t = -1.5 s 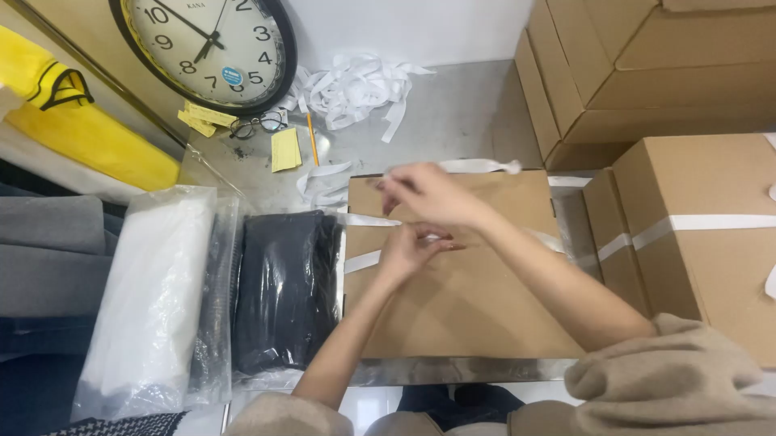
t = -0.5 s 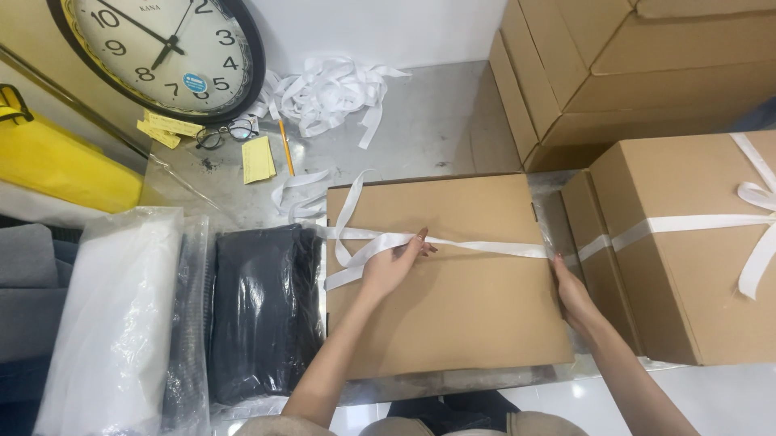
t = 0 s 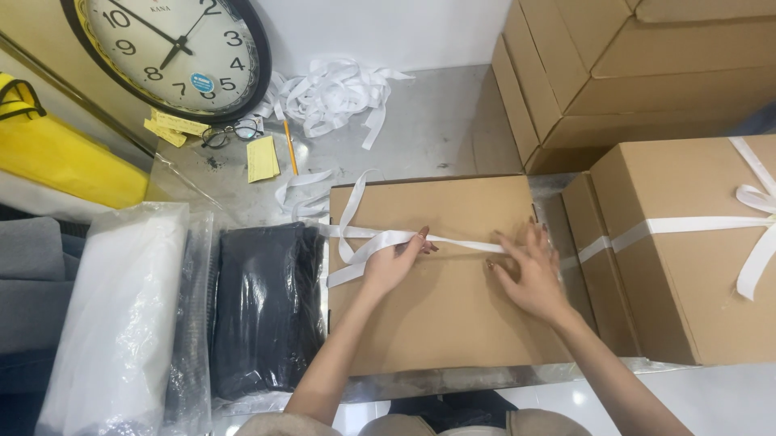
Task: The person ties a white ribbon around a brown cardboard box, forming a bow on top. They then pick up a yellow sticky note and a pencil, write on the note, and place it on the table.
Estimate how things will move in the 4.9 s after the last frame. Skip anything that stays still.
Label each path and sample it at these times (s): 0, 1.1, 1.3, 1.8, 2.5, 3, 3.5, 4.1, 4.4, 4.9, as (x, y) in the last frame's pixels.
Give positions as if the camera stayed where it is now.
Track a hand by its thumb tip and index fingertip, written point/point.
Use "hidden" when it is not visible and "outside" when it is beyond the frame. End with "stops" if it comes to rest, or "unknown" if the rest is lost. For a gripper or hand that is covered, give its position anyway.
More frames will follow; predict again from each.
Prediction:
long white ribbon: (434, 239) (419, 228) (413, 227) (392, 233) (395, 233) (402, 233) (427, 238) (427, 235) stops
left hand: (425, 239)/(431, 239) (434, 259)/(434, 246) (438, 253)/(434, 238) (417, 240)/(421, 236) (428, 234)/(426, 233) (423, 239)/(422, 245) (428, 237)/(428, 241) (426, 236)/(426, 238) (420, 229)/(431, 248) (422, 226)/(429, 253)
right hand: (492, 268)/(494, 234) (462, 235)/(455, 239) (421, 218)/(417, 228) (323, 221)/(323, 239) (349, 197)/(343, 196) (405, 225)/(388, 208) (480, 167)/(454, 158) (589, 123)/(565, 108) (665, 94)/(654, 82) outside/(762, 59)

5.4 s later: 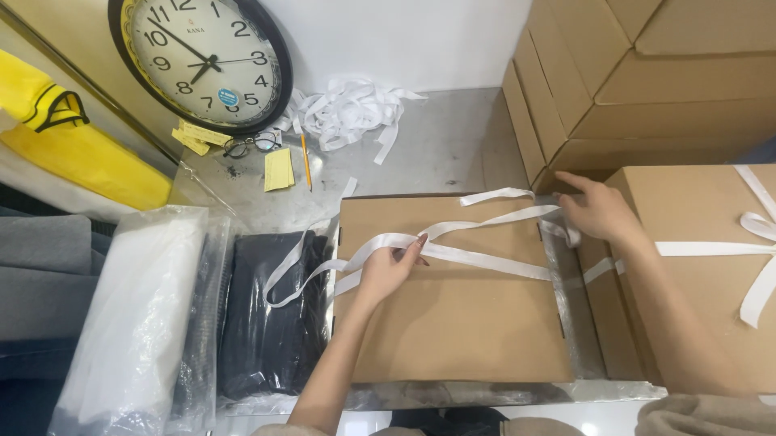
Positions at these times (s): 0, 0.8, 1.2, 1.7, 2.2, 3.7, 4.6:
long white ribbon: (429, 245) (430, 247) (427, 246) (427, 248) (444, 260) (449, 260) (427, 259)
left hand: (423, 237)/(425, 265) (422, 249)/(426, 254) (420, 243)/(426, 249) (422, 239)/(426, 261) (406, 230)/(419, 256) (356, 231)/(378, 235) (360, 225)/(375, 234)
right hand: (566, 198)/(556, 174) (535, 188)/(533, 181) (453, 200)/(442, 206) (476, 227)/(481, 234) (500, 263)/(506, 272) (533, 227)/(534, 236) (526, 217)/(530, 218)

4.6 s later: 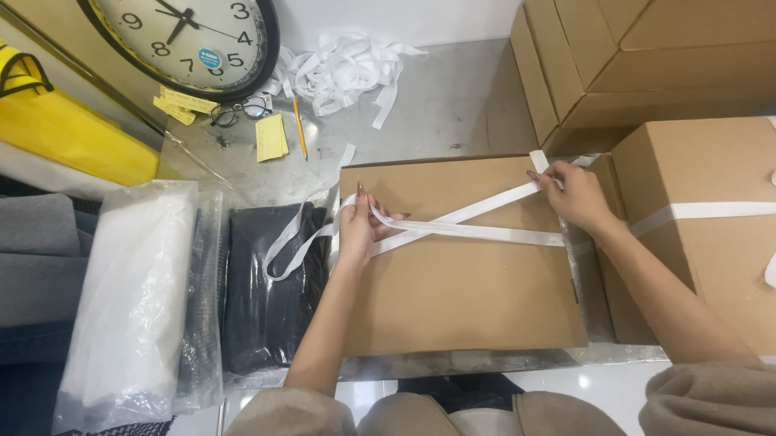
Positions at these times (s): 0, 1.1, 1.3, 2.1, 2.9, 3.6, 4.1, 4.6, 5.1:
brown cardboard box: (453, 254) (453, 254) (453, 254) (450, 238) (470, 239) (447, 236) stops
long white ribbon: (434, 226) (447, 225) (442, 224) (452, 222) (468, 219) (441, 219) (447, 222) (449, 222) (454, 222)
left hand: (361, 192)/(378, 202) (355, 192)/(370, 199) (351, 186)/(352, 210) (393, 151)/(405, 143) (373, 208)/(368, 225) (334, 221)/(336, 212) (343, 200)/(353, 197) (336, 204)/(354, 197) (347, 205)/(356, 209)
right hand: (539, 178)/(543, 180) (558, 195)/(562, 209) (558, 217)/(576, 238) (529, 296)/(533, 314) (578, 207)/(575, 211) (545, 205)/(547, 200) (562, 240)/(565, 246) (570, 230)/(567, 239) (578, 215)/(578, 225)

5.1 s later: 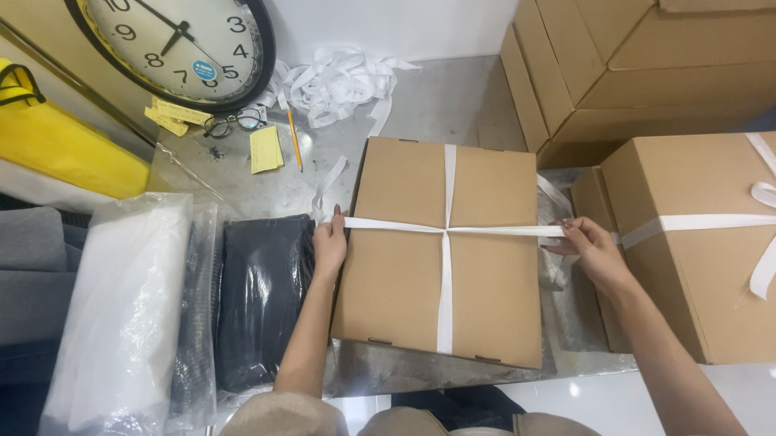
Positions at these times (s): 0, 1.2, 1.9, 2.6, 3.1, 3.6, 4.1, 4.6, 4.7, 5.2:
brown cardboard box: (444, 246) (441, 245) (447, 241) (457, 238) (454, 203) (447, 137) (454, 95) (482, 193) (484, 214) (465, 261)
long white ribbon: (446, 230) (441, 234) (447, 230) (455, 224) (453, 206) (444, 173) (443, 151) (505, 169) (493, 209) (470, 253)
left hand: (342, 213)/(350, 218) (347, 222)/(360, 238) (356, 217)/(363, 216) (359, 212)/(361, 208) (346, 191)/(354, 186) (320, 158)/(339, 164) (330, 129)/(332, 137) (338, 154)/(339, 158) (342, 171)/(345, 171) (351, 242)/(355, 234)
right hand: (565, 223)/(565, 232) (533, 244)/(535, 249) (539, 238)/(538, 247) (545, 232)/(545, 241) (565, 200)/(558, 207) (570, 140)/(562, 149) (552, 98)/(549, 92) (564, 174)/(556, 172) (562, 200)/(558, 198) (558, 259)/(566, 255)

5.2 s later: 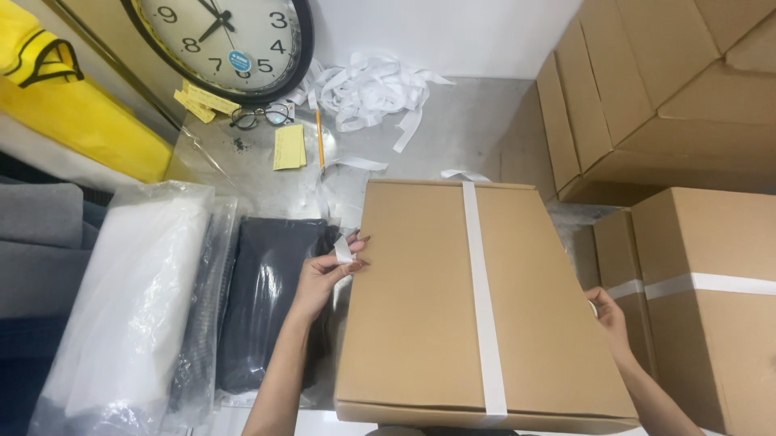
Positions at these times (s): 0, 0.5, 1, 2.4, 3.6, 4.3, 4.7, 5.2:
long white ribbon: (481, 291) (475, 283) (476, 286) (474, 273) (463, 252) (472, 257) (452, 246) (479, 260)
left hand: (359, 265)/(364, 257) (367, 281)/(364, 276) (366, 284)/(366, 280) (478, 263)/(488, 268) (489, 247)/(487, 251) (503, 273)/(495, 268) (485, 281)/(480, 275) (480, 253)/(478, 246)
right hand: (572, 308)/(580, 305) (564, 295)/(558, 296) (565, 301)/(559, 298) (653, 222)/(646, 224) (505, 250)/(492, 220) (559, 268)/(558, 251) (486, 241)/(486, 200) (377, 229)/(370, 193)

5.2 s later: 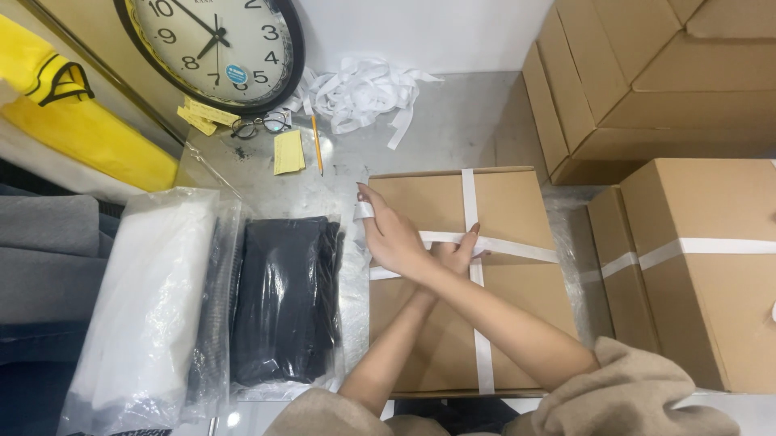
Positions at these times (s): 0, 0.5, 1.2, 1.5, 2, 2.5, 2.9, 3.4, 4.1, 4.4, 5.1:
long white ribbon: (473, 242) (464, 238) (469, 238) (470, 236) (467, 239) (474, 240) (476, 234) (466, 238) (471, 245) (473, 252) (476, 262)
left hand: (476, 238)/(474, 231) (481, 240)/(484, 244) (481, 239)/(488, 243) (482, 241)/(486, 246) (479, 243)/(486, 246) (476, 237)/(481, 242) (476, 229)/(481, 233) (473, 236)/(481, 241) (466, 235)/(463, 243) (450, 227)/(448, 239) (448, 192)/(441, 193)
right hand: (372, 216)/(364, 184) (455, 183)/(448, 175) (522, 177)/(501, 179) (503, 204)/(502, 182) (461, 225)/(457, 230) (593, 173)/(595, 181) (596, 180)/(610, 159) (478, 229)/(480, 238) (514, 244)/(518, 249) (520, 263)/(523, 277) (501, 316)/(504, 337)

